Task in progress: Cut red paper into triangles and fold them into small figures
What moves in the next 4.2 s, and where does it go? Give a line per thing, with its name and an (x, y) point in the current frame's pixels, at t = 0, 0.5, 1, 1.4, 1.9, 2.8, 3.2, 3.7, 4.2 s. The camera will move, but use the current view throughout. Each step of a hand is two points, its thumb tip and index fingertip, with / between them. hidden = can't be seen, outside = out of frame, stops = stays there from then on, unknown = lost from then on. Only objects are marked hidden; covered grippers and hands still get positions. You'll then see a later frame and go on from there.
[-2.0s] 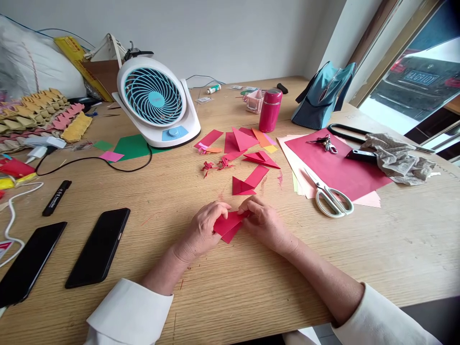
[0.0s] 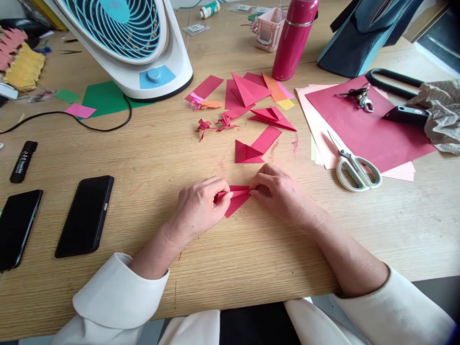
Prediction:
left hand: (225, 193)/(224, 201) (227, 190)/(223, 200) (224, 186)/(223, 192) (223, 186)/(224, 189) (226, 188)/(224, 189) (228, 188)/(234, 187) (230, 190)/(233, 192) (229, 194)/(228, 198) (217, 187)/(223, 192)
right hand: (256, 189)/(253, 194) (254, 188)/(256, 194) (251, 187)/(254, 190) (247, 190)/(251, 189) (249, 193)/(252, 191) (245, 189)/(251, 189) (244, 187)/(251, 189) (240, 193)/(246, 194) (249, 195)/(255, 200)

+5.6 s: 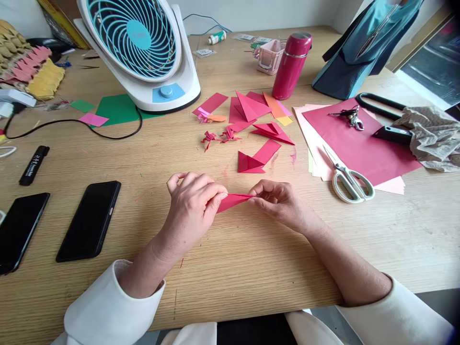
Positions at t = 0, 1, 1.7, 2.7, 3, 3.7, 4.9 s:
red folded paper triangle: (231, 201) (231, 199) (231, 206) (231, 204) (229, 205) (231, 215) (230, 209)
left hand: (223, 192)/(224, 199) (222, 190)/(224, 195) (229, 196)/(228, 204) (227, 199)/(220, 203) (223, 199)/(219, 204) (226, 204)/(222, 209) (231, 229)/(237, 211)
right hand: (247, 200)/(252, 203) (250, 193)/(253, 202) (246, 198)/(249, 202) (247, 197)/(252, 203) (248, 198)/(252, 203) (253, 207)/(257, 212) (253, 222)/(242, 216)

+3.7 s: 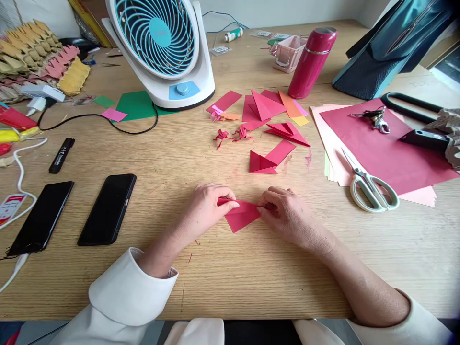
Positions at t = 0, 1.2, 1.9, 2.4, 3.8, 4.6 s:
red folded paper triangle: (241, 215) (240, 208) (239, 211) (243, 214) (215, 201) (228, 192)
left hand: (236, 202)/(232, 207) (240, 229)/(246, 211) (226, 234)/(232, 216) (237, 210)/(233, 202) (210, 171)/(215, 180) (227, 179)/(222, 184)
right hand: (264, 208)/(267, 214) (263, 224)/(251, 216) (280, 222)/(272, 220) (275, 218)/(266, 212) (224, 205)/(237, 215) (233, 206)/(248, 214)

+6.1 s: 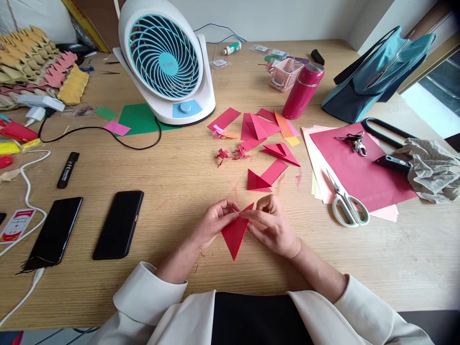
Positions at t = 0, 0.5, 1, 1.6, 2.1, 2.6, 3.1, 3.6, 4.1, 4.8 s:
red folded paper triangle: (236, 231) (242, 209) (242, 212) (243, 210) (241, 211) (241, 216) (241, 220) (235, 223) (233, 227) (232, 223)
left hand: (243, 214)/(240, 212) (242, 213)/(239, 215) (241, 214)/(237, 218) (235, 207)/(236, 213) (241, 212)/(241, 209) (241, 215)/(239, 214) (239, 219)/(241, 217) (242, 215)/(241, 214) (243, 218)/(238, 215) (235, 206)/(238, 211)
right hand: (248, 222)/(241, 216) (243, 216)/(247, 218) (245, 212)/(250, 215) (249, 208)/(254, 212) (247, 212)/(250, 212) (247, 212)/(251, 213) (245, 214)/(249, 215) (247, 222)/(241, 225) (245, 231)/(239, 231) (238, 228)/(242, 233)

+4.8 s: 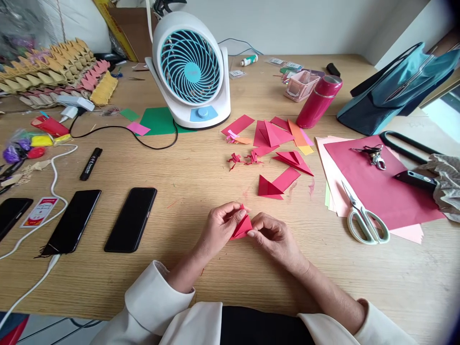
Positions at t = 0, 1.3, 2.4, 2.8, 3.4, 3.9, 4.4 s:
red folded paper triangle: (242, 226) (246, 226) (248, 229) (251, 232) (255, 231) (264, 228) (262, 222)
left hand: (247, 210)/(249, 215) (248, 213)/(254, 215) (252, 216)/(260, 219) (252, 218)/(254, 219) (253, 220)/(247, 226) (251, 222)/(249, 228) (247, 217)/(245, 225)
right hand: (249, 233)/(252, 238) (248, 231)/(256, 237) (252, 225)/(254, 227) (256, 224)/(261, 233) (256, 226)/(262, 233) (260, 226)/(264, 233) (264, 221)/(266, 220)

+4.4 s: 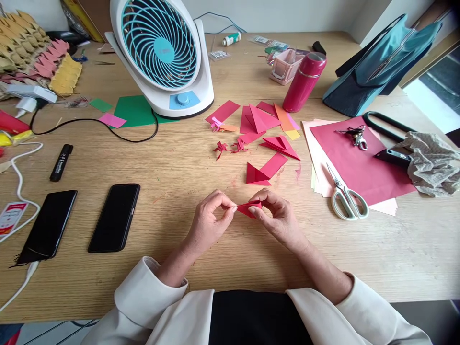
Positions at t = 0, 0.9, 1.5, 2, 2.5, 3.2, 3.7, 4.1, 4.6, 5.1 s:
red folded paper triangle: (249, 209) (247, 211) (248, 215) (240, 201) (249, 203) (244, 197) (242, 200) (243, 199) (241, 202) (239, 201)
left hand: (234, 206)/(232, 214) (238, 211)/(237, 219) (241, 215)/(240, 220) (234, 201)/(227, 209) (244, 206)/(238, 207) (243, 205)/(237, 209) (247, 210)/(240, 216) stops
right hand: (250, 208)/(253, 207) (248, 210)/(252, 213) (246, 214)/(251, 218) (256, 202)/(251, 193) (248, 205)/(251, 210) (247, 206)/(253, 212) (250, 204)/(256, 212) (253, 202)/(257, 213) (249, 205)/(256, 215) (244, 210)/(249, 216)

